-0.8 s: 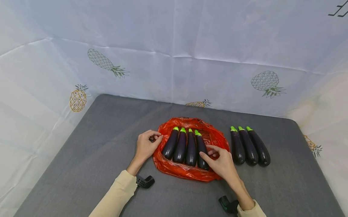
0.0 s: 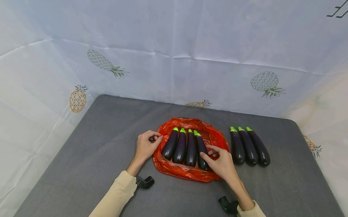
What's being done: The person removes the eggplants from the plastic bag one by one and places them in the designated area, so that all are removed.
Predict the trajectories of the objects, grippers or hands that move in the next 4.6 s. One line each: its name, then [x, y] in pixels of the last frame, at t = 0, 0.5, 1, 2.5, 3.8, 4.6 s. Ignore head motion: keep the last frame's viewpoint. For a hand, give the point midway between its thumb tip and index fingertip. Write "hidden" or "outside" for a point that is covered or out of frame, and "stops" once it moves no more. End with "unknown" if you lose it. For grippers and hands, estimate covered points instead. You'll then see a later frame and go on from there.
purple eggplant with green stem: [202, 150] [202, 150] [207, 146] [244, 139] [271, 137] [270, 143]
right hand: [204, 152] [205, 151] [210, 147] [248, 139] [277, 136] [276, 143]

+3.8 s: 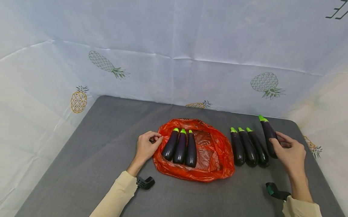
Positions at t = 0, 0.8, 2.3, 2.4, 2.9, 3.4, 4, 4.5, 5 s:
purple eggplant with green stem: [271, 137] [270, 143] stops
right hand: [277, 137] [277, 144] [278, 143] [277, 142] [272, 136] [269, 134] [252, 137] [237, 141] [226, 144]

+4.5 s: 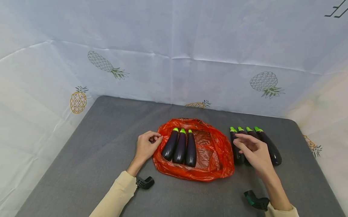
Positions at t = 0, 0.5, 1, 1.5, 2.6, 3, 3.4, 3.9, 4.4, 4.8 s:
right hand: [237, 141] [226, 143] [217, 145] [209, 145] [194, 149] [192, 149] [192, 150] [192, 150] [194, 150] [196, 149]

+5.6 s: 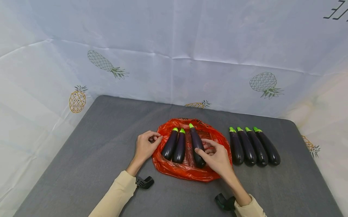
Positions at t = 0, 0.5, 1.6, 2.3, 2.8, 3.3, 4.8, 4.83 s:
purple eggplant with green stem: [197, 145] [200, 144] [223, 138] [239, 135] [249, 135] [261, 135] [281, 139] [281, 139]
right hand: [199, 147] [202, 145] [226, 138] [242, 136] [254, 136] [266, 136] [289, 141] [289, 142]

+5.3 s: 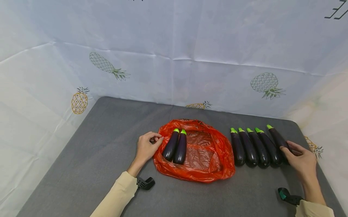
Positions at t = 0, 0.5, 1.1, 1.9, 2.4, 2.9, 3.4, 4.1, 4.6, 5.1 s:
right hand: [290, 146] [289, 148] [290, 147] [290, 141] [276, 136] [257, 135] [240, 135] [215, 139] [202, 142] [187, 147]

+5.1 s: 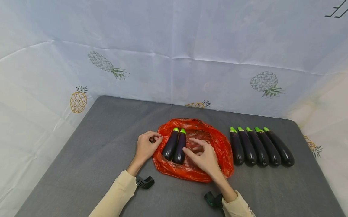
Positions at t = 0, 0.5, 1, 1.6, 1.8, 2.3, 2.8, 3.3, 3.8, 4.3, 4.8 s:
purple eggplant with green stem: [181, 147] [181, 147] [182, 147] [184, 147] [186, 146] [189, 146] [197, 147] [207, 148] [219, 154] [229, 161] [241, 171]
right hand: [186, 146] [181, 148] [182, 147] [185, 147] [186, 147] [190, 148] [198, 148] [209, 149] [221, 156] [233, 163] [245, 173]

